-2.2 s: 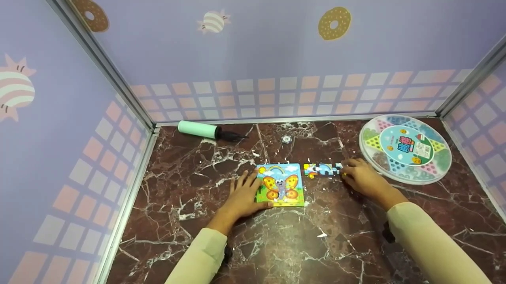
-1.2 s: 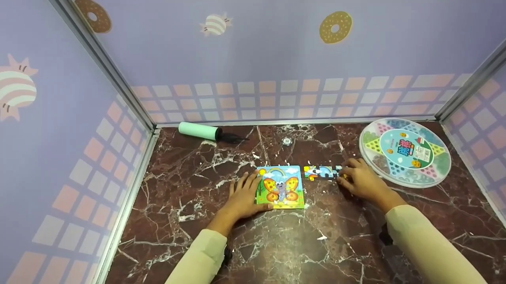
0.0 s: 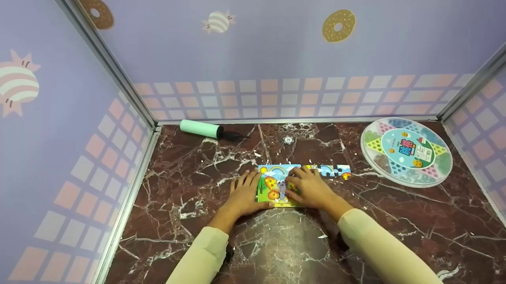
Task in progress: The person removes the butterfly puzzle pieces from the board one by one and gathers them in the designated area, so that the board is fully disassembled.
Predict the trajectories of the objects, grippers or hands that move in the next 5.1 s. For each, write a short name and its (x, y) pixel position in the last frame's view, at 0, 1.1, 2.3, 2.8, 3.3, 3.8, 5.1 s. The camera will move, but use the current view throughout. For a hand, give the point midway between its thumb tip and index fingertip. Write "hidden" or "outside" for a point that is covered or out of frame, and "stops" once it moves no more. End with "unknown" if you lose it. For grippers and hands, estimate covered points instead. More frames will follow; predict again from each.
right hand: (282, 184) (264, 182) (260, 185) (258, 186) (258, 186) (258, 186) (263, 183)

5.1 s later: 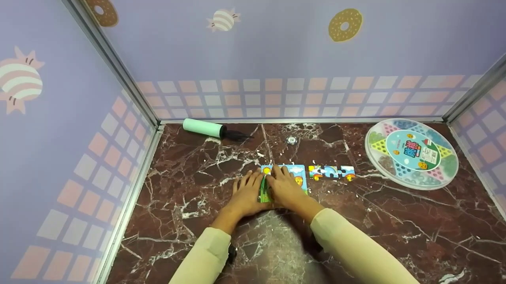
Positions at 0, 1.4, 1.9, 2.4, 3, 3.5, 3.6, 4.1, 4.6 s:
green and yellow butterfly wing puzzle piece: (266, 185) (281, 183) (293, 183) (305, 184) (316, 185) stops
right hand: (266, 183) (277, 182) (288, 181) (299, 181) (310, 185) stops

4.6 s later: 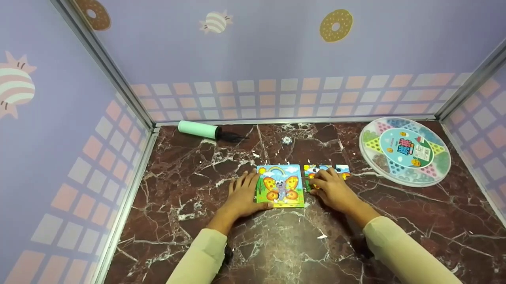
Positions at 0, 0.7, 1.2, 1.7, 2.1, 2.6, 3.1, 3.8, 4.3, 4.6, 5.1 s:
right hand: (306, 185) (306, 185) (305, 185) (302, 185) (296, 185) (287, 182) (278, 182) (270, 181) stops

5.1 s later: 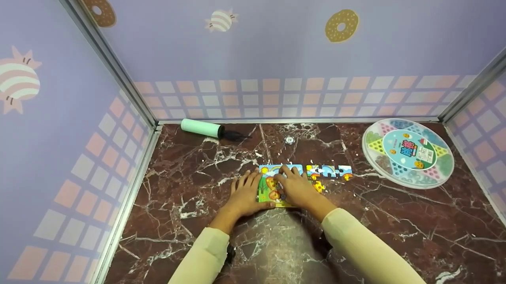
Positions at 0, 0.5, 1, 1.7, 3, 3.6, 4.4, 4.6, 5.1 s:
purple butterfly body puzzle piece: (280, 186) (280, 186) (280, 186) (280, 186) (282, 186) (283, 187) (285, 185) (287, 185) (296, 185)
right hand: (271, 181) (272, 181) (272, 181) (271, 182) (274, 186) (275, 187) (282, 189) (285, 188) (291, 187)

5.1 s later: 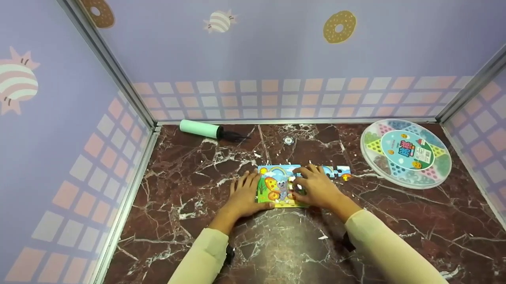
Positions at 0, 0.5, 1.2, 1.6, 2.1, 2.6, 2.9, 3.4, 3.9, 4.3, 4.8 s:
purple butterfly body puzzle piece: (295, 185) (306, 185) (321, 186) (330, 187) stops
right hand: (290, 187) (301, 187) (316, 186) (324, 187) stops

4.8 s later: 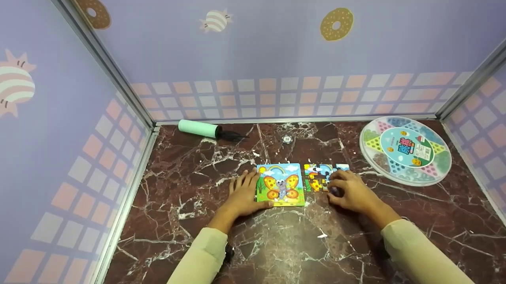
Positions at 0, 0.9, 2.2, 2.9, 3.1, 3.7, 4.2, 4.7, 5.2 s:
right hand: (325, 189) (323, 185) (295, 181) (287, 180) stops

